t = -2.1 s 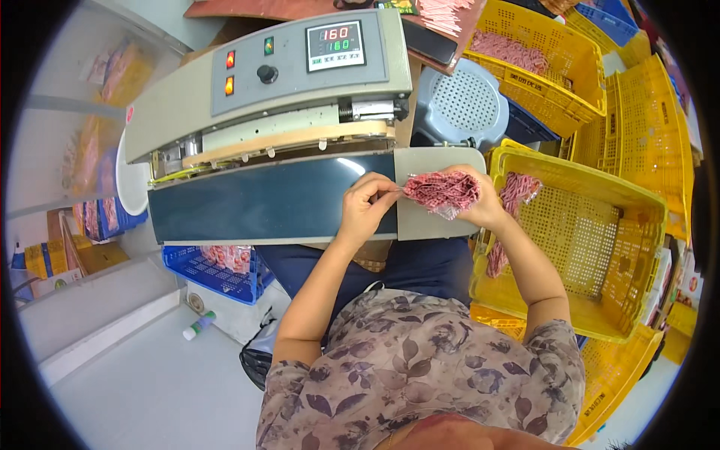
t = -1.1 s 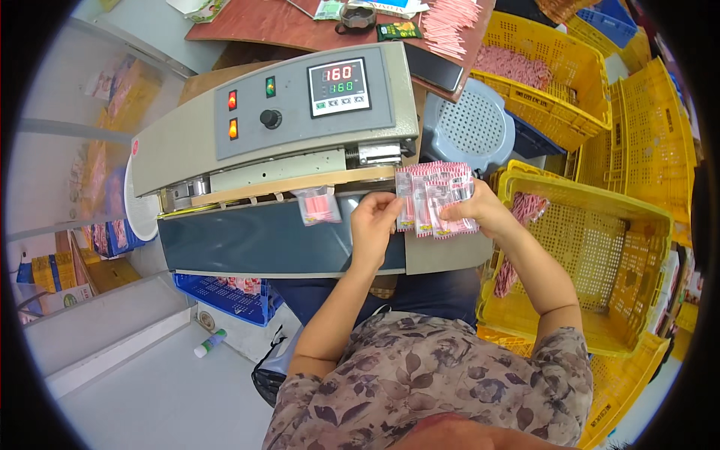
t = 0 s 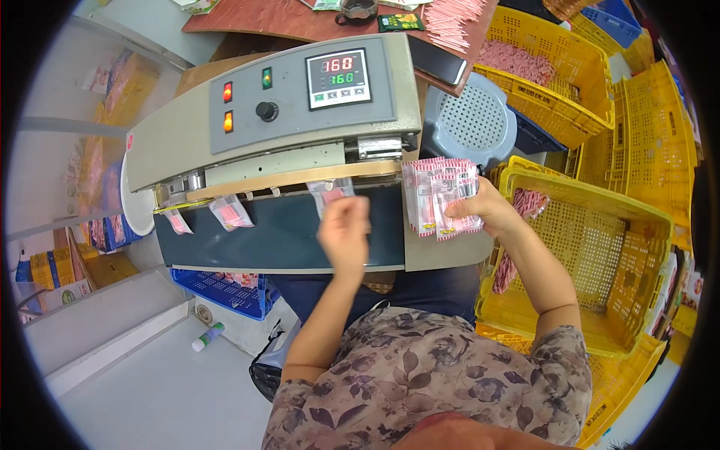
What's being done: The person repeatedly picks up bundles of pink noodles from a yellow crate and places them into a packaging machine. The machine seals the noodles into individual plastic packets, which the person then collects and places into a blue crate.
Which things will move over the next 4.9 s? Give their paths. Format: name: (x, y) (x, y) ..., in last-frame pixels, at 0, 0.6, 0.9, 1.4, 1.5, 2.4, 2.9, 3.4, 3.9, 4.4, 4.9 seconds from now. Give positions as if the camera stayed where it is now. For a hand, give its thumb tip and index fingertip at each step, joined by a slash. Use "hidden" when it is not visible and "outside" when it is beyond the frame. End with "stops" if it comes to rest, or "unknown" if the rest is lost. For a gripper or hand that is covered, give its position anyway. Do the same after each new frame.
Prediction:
clear packet of pink noodles: hidden hidden hidden hidden hidden (419, 195) (334, 196) (334, 196) (334, 196) (334, 196) hidden
clear packet of pink noodles: hidden hidden hidden hidden hidden hidden hidden (408, 197) (317, 202) stops
left hand: (363, 199)/(362, 198) (403, 220)/(385, 203) (423, 230)/(411, 198) (404, 222)/(408, 207) (401, 211)/(401, 205) (404, 195)/(405, 195) (370, 205)/(368, 201) (395, 198)/(394, 198) (396, 194)/(396, 192) (379, 200)/(375, 197) (338, 212)/(335, 213)
right hand: (450, 213)/(439, 186) (446, 229)/(439, 180) (448, 236)/(444, 187) (445, 225)/(445, 184) (445, 217)/(446, 175) (453, 211)/(449, 173) (449, 212)/(444, 177) (439, 207)/(436, 172) (439, 207)/(434, 174) (436, 207)/(431, 175) (437, 218)/(435, 179)

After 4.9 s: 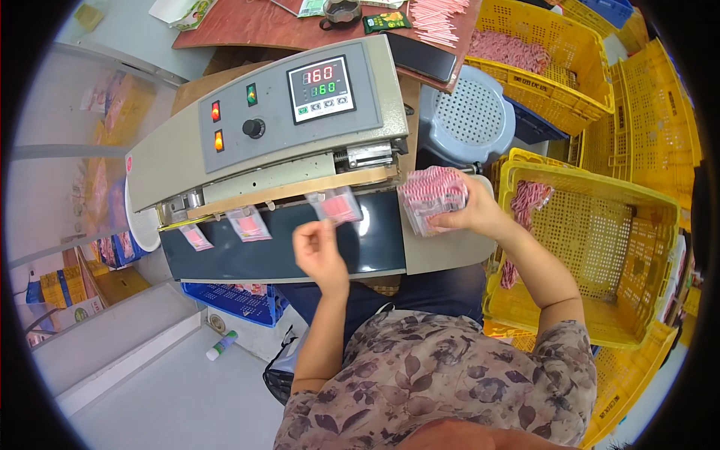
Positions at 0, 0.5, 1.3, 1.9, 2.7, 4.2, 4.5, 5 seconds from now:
clear packet of pink noodles: (335, 206) (253, 218) (253, 218) hidden hidden hidden hidden hidden
clear packet of pink noodles: hidden hidden (396, 198) (295, 215) (295, 215) hidden hidden hidden
clear packet of pink noodles: hidden hidden hidden (398, 198) (257, 217) hidden hidden hidden
clear packet of pink noodles: hidden hidden hidden hidden (376, 201) (178, 240) hidden hidden
clear packet of pink noodles: hidden hidden hidden hidden hidden hidden (405, 203) (388, 199)
left hand: (335, 219)/(332, 221) (419, 218)/(417, 206) (391, 199)/(391, 197) (379, 196)/(381, 196) (354, 204)/(352, 201) (407, 202)/(407, 199) (344, 209)/(344, 207) (271, 233)/(271, 233)
right hand: (435, 220)/(431, 180) (448, 220)/(444, 191) (433, 207)/(425, 182) (430, 205)/(425, 181) (426, 202)/(422, 177) (424, 175)/(419, 173) (466, 212)/(458, 207) (535, 206)/(551, 203)

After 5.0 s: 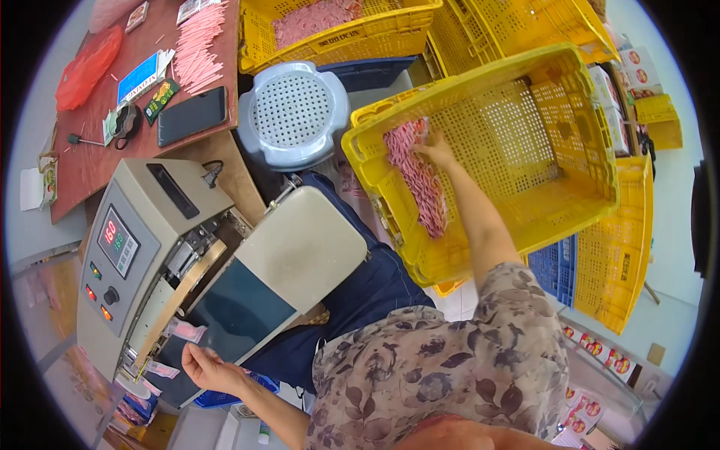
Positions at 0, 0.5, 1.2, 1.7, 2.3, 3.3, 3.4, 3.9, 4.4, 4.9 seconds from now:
bundle of pink noodle packets: (407, 138) (410, 144) (436, 156) (272, 268) (310, 232) (294, 247) (292, 246) (270, 233) (269, 240) (272, 240)
clear packet of pink noodles: hidden hidden hidden hidden hidden hidden hidden (243, 269) (189, 326) (189, 326)
left hand: (190, 346)/(192, 345) (227, 320)/(226, 320) (378, 243)/(357, 203) (308, 300)/(258, 250) (314, 273)/(266, 255) (285, 274)/(268, 267) (279, 275)/(265, 272) (226, 279)/(228, 278) (257, 262)/(255, 256) (251, 260)/(255, 254)
right hand: (419, 146)/(436, 131) (416, 136)/(431, 122) (448, 147)/(446, 135) (329, 323)/(267, 207) (309, 260)/(292, 178) (310, 266)/(295, 234) (306, 262)/(292, 226) (272, 252)/(260, 212) (282, 257)/(260, 221) (290, 255)/(265, 224)

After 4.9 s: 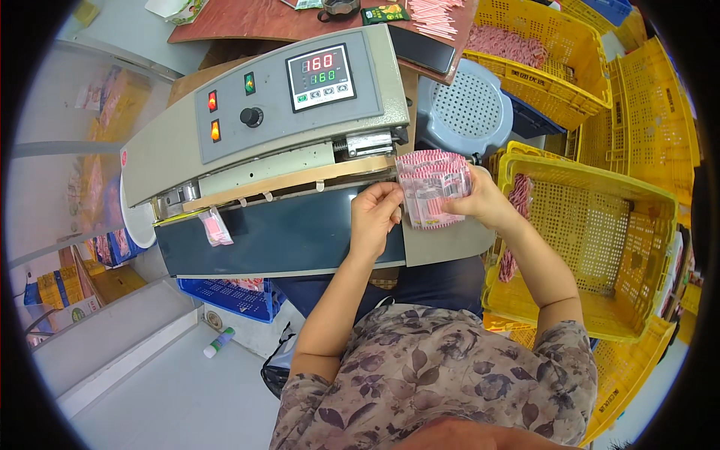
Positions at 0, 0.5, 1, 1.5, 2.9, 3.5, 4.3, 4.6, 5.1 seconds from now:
clear packet of pink noodles: hidden (347, 196) (256, 211) (256, 211) hidden hidden hidden hidden hidden
clear packet of pink noodles: hidden hidden hidden (413, 191) (199, 230) (199, 230) hidden hidden hidden
clear packet of pink noodles: hidden hidden hidden hidden (345, 196) (167, 232) (167, 232) (167, 232) hidden
clear packet of pink noodles: hidden hidden hidden hidden hidden (366, 196) (226, 222) stops
clear packet of pink noodles: hidden hidden hidden hidden hidden hidden (406, 188) (353, 195) (267, 210)
left hand: (399, 191)/(402, 190) (339, 199)/(339, 196) (399, 196)/(395, 194) (395, 192)/(393, 192) (334, 203)/(332, 203) (346, 199)/(341, 195) (395, 191)/(396, 190) (341, 200)/(339, 200) (367, 194)/(368, 191)
right hand: (443, 209)/(435, 172) (443, 199)/(431, 168) (435, 199)/(424, 168) (437, 201)/(433, 167) (428, 198)/(423, 170) (427, 190)/(423, 166) (422, 192)/(418, 168) (425, 185)/(419, 169) (427, 180)/(422, 168)

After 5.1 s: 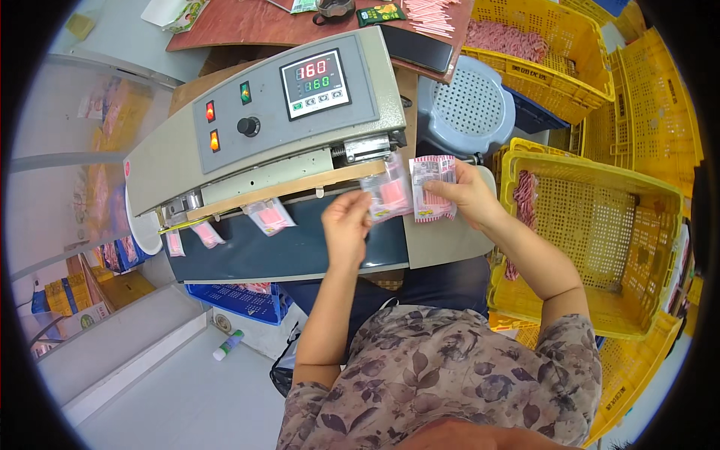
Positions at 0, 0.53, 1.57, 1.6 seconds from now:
clear packet of pink noodles: (387, 192) (286, 213) hidden hidden
left hand: (368, 197)/(369, 194) (408, 197)/(409, 197) (302, 235)/(302, 238) (306, 234)/(305, 237)
right hand: (427, 182)/(422, 170) (429, 167)/(423, 167) (511, 226)/(531, 217) (513, 227)/(531, 217)

